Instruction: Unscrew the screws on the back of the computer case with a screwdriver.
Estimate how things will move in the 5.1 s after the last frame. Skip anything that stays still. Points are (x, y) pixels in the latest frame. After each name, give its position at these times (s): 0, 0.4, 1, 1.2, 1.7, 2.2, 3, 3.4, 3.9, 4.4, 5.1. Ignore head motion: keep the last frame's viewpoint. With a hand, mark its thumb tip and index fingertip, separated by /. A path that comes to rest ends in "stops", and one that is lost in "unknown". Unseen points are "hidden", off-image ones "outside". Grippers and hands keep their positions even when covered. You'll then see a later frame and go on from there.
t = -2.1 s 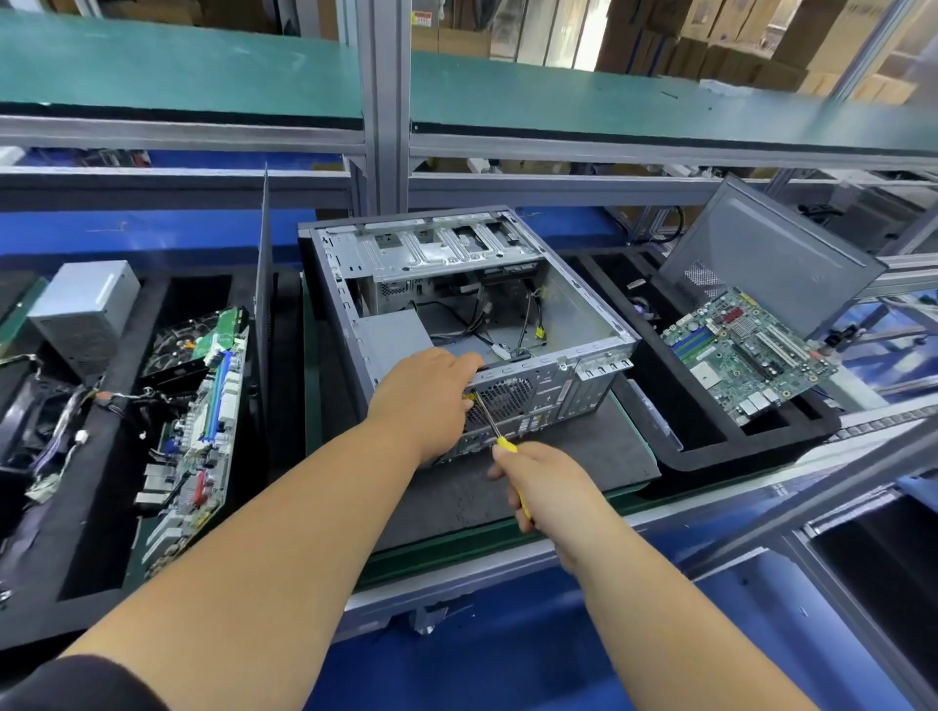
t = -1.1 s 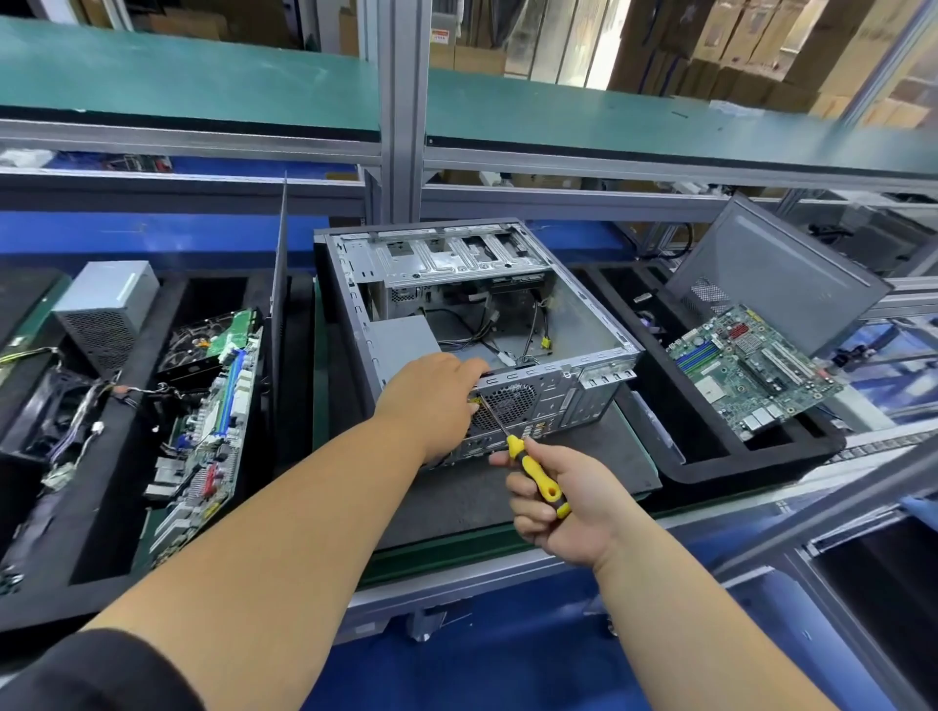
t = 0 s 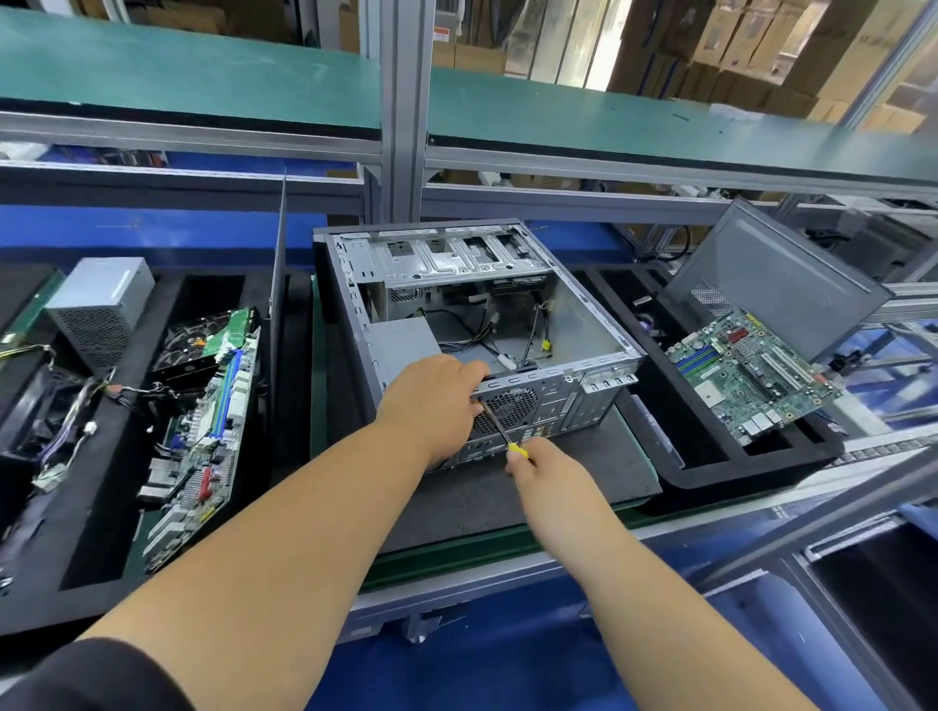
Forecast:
yellow and black screwdriver: (516, 450) (518, 462) (522, 448) (519, 461) (519, 451) (517, 461) (515, 460) (482, 447) stops
left hand: (482, 395)/(483, 368) (478, 405)/(477, 357) (476, 400)/(473, 374) (475, 397)/(473, 374) (474, 397)/(472, 376) (477, 397)/(482, 366) (475, 394)/(482, 365) (458, 381)/(467, 353) (445, 386)/(458, 361) (451, 377)/(461, 354) (453, 390)/(456, 353)
right hand: (521, 449)/(520, 472) (516, 446)/(490, 476) (516, 446)/(532, 464) (515, 440)/(505, 474) (514, 448)/(532, 466) (515, 450)/(495, 477) (511, 446)/(480, 472) (477, 433)/(457, 454) (489, 424)/(468, 446) (498, 433)/(473, 446) (484, 435)/(473, 440)

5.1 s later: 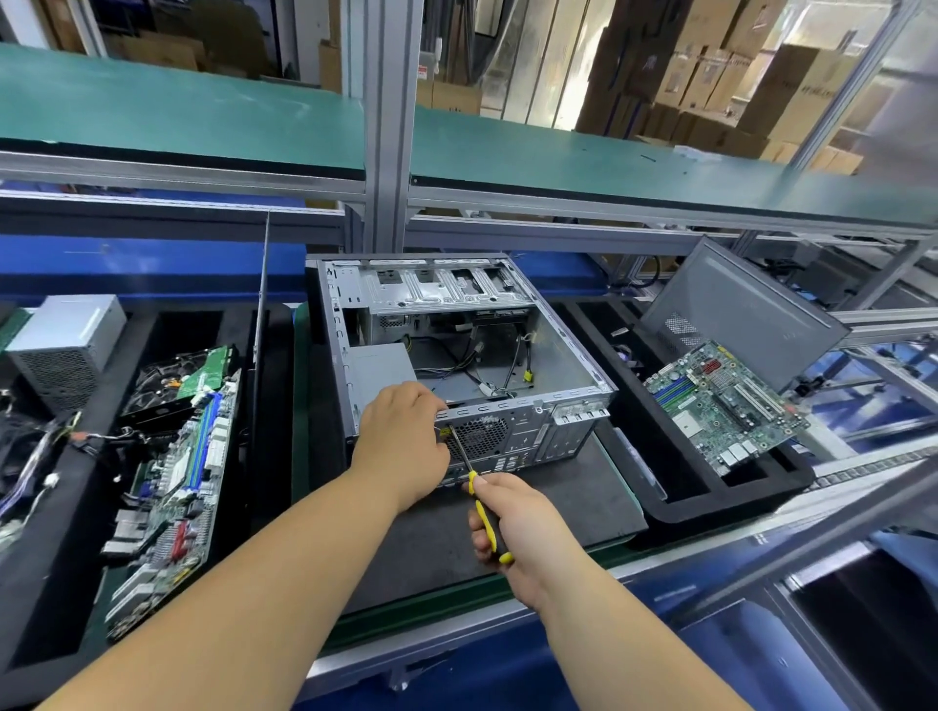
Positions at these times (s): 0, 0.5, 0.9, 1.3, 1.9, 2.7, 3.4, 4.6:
yellow and black screwdriver: (476, 490) (474, 490) (476, 489) (474, 492) (474, 493) (470, 507) (496, 414) (482, 428)
left hand: (441, 434)/(443, 396) (437, 435)/(441, 394) (447, 428)/(439, 399) (443, 427)/(437, 408) (441, 432)/(434, 413) (432, 441)/(436, 407) (442, 460)/(453, 449) (452, 423)/(458, 428)
right hand: (474, 482)/(463, 487) (474, 483)/(453, 503) (471, 481)/(465, 498) (471, 486)/(458, 498) (472, 485)/(459, 493) (464, 492)/(440, 422) (495, 422)/(472, 405) (489, 444)/(450, 397)

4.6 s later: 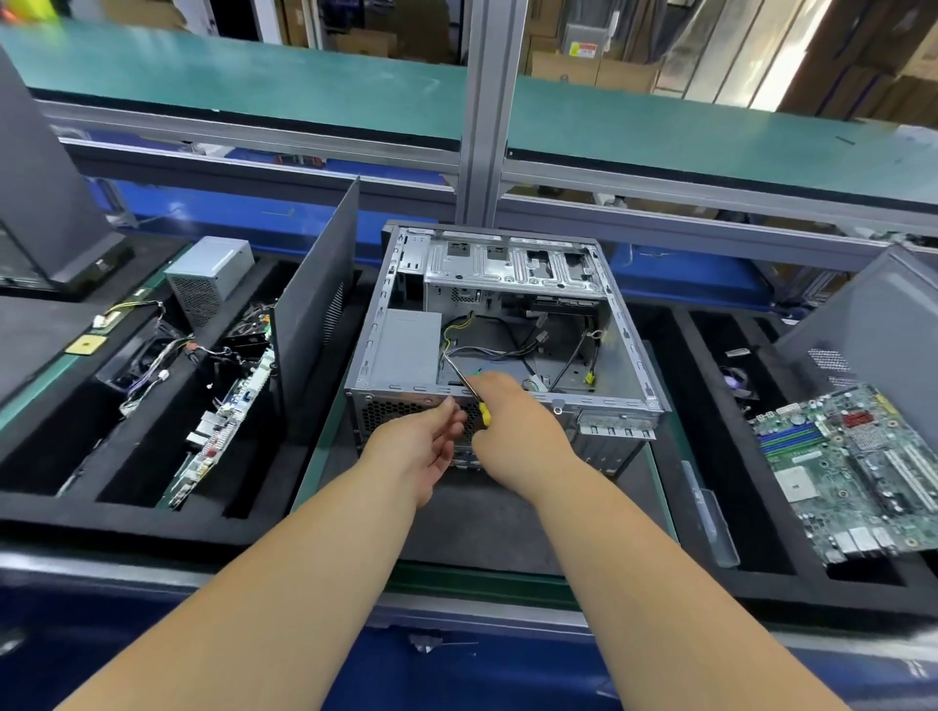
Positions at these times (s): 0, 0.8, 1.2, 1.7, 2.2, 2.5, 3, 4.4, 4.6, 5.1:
yellow and black screwdriver: (485, 413) (497, 404) (552, 433) (710, 477) (821, 501) (813, 505) (790, 466) (516, 513) (520, 504) (526, 504)
left hand: (455, 401)/(460, 408) (461, 414)/(470, 420) (505, 417)/(511, 433) (657, 458)/(664, 472) (768, 497)/(780, 500) (756, 488)/(761, 494) (719, 486)/(740, 485) (476, 414)/(490, 372) (499, 410)/(505, 362) (512, 409)/(496, 390)
right hand: (487, 432)/(460, 374) (487, 418)/(465, 377) (507, 421)/(509, 425) (657, 462)/(661, 466) (772, 487)/(776, 491) (777, 483)/(785, 517) (765, 478)/(772, 483) (506, 524)/(521, 499) (524, 520)/(521, 497) (534, 515)/(528, 498)

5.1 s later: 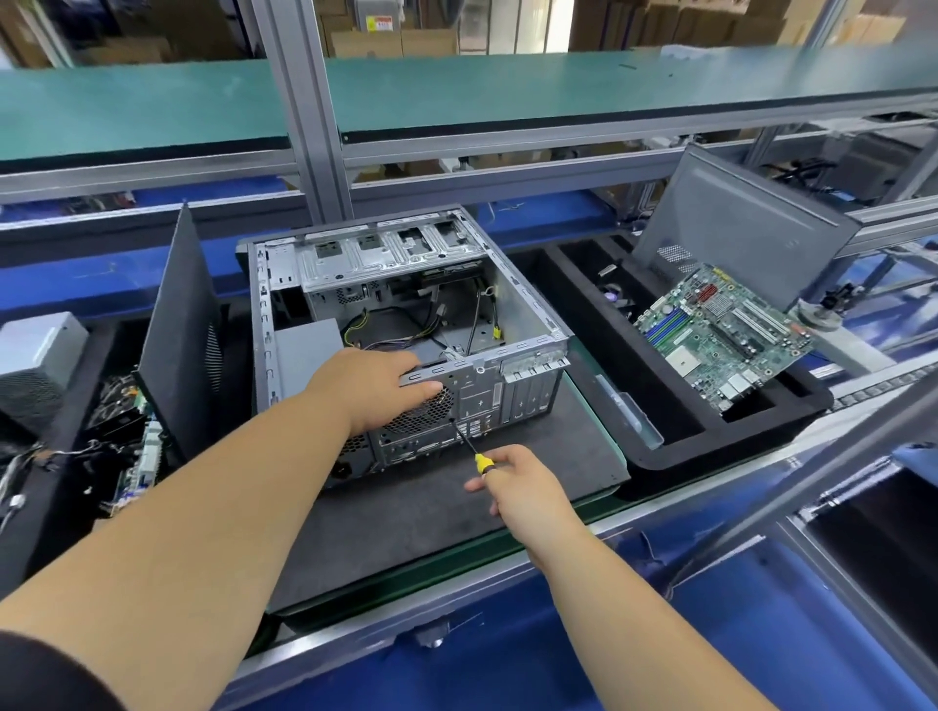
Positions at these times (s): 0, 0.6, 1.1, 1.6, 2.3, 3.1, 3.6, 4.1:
right hand: (492, 470)/(482, 456) (488, 464)/(464, 482) (469, 463)/(465, 479) (472, 463)/(459, 489) (482, 460)/(458, 489) (478, 456)/(490, 475) (484, 464)/(461, 489) (474, 457)/(484, 470)

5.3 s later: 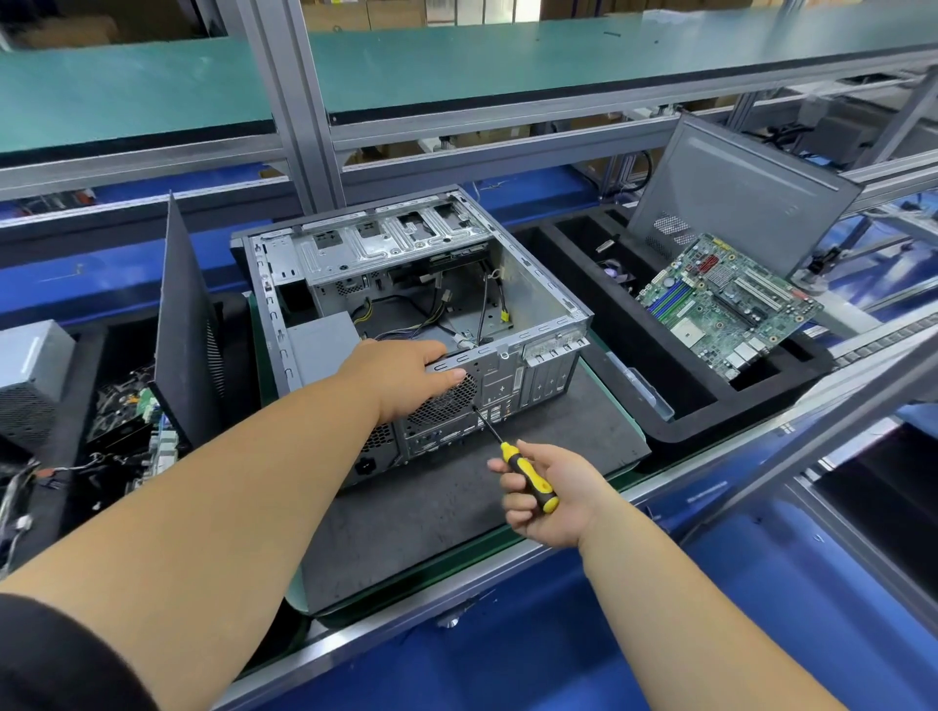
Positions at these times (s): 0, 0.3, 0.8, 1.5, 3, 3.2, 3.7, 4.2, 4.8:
yellow and black screwdriver: (513, 456) (513, 463) (517, 451) (512, 455) (513, 457) (517, 453) (520, 451) (529, 451) (507, 429)
right hand: (512, 447)/(488, 472) (515, 450)/(496, 479) (505, 447)/(522, 467) (502, 452)/(518, 465) (518, 444)/(511, 474) (507, 453)/(523, 457) (518, 443)/(525, 453) (531, 453)/(529, 464) (474, 405)/(465, 413)

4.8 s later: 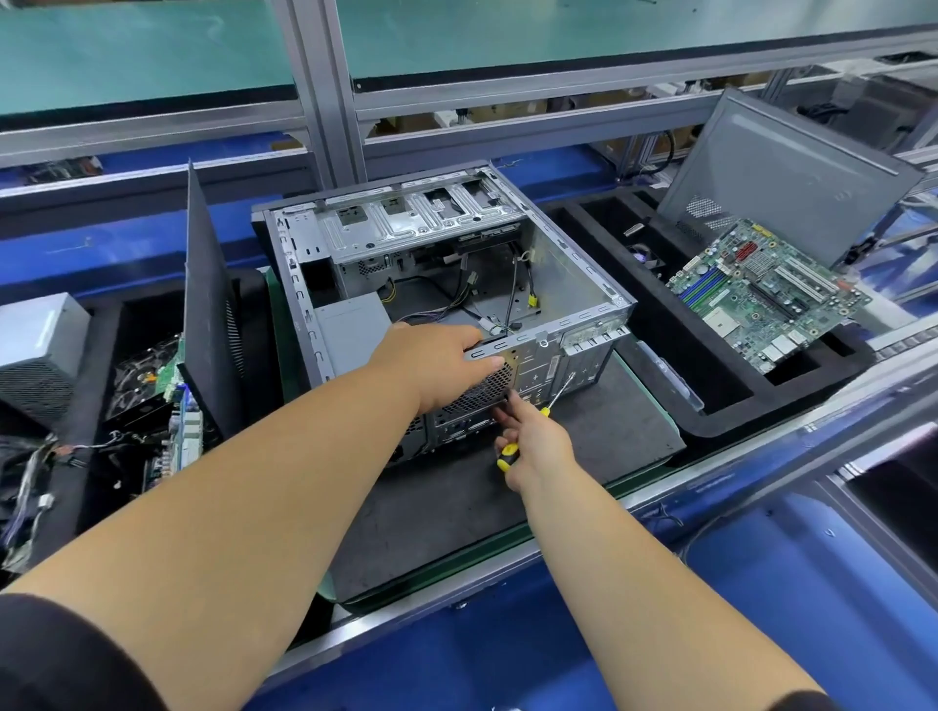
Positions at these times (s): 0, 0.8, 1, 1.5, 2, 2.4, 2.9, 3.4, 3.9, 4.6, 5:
yellow and black screwdriver: (539, 419) (546, 410) (545, 409) (546, 410) (689, 395) (736, 353) (661, 392) (522, 463) (474, 481) (476, 474) (473, 472)
left hand: (500, 351)/(485, 344) (500, 351)/(481, 353) (500, 351)/(479, 352) (499, 350)/(480, 347) (502, 352)/(483, 347) (499, 353)/(475, 346) (498, 355)/(467, 347) (465, 365)/(470, 334) stops
right hand: (505, 393)/(495, 401) (502, 402)/(510, 401) (503, 401)/(512, 401) (513, 405)/(520, 402) (652, 387)/(652, 390) (691, 352)/(693, 345) (634, 399)/(630, 395) (514, 465)/(506, 472) (471, 475)/(459, 472) stops

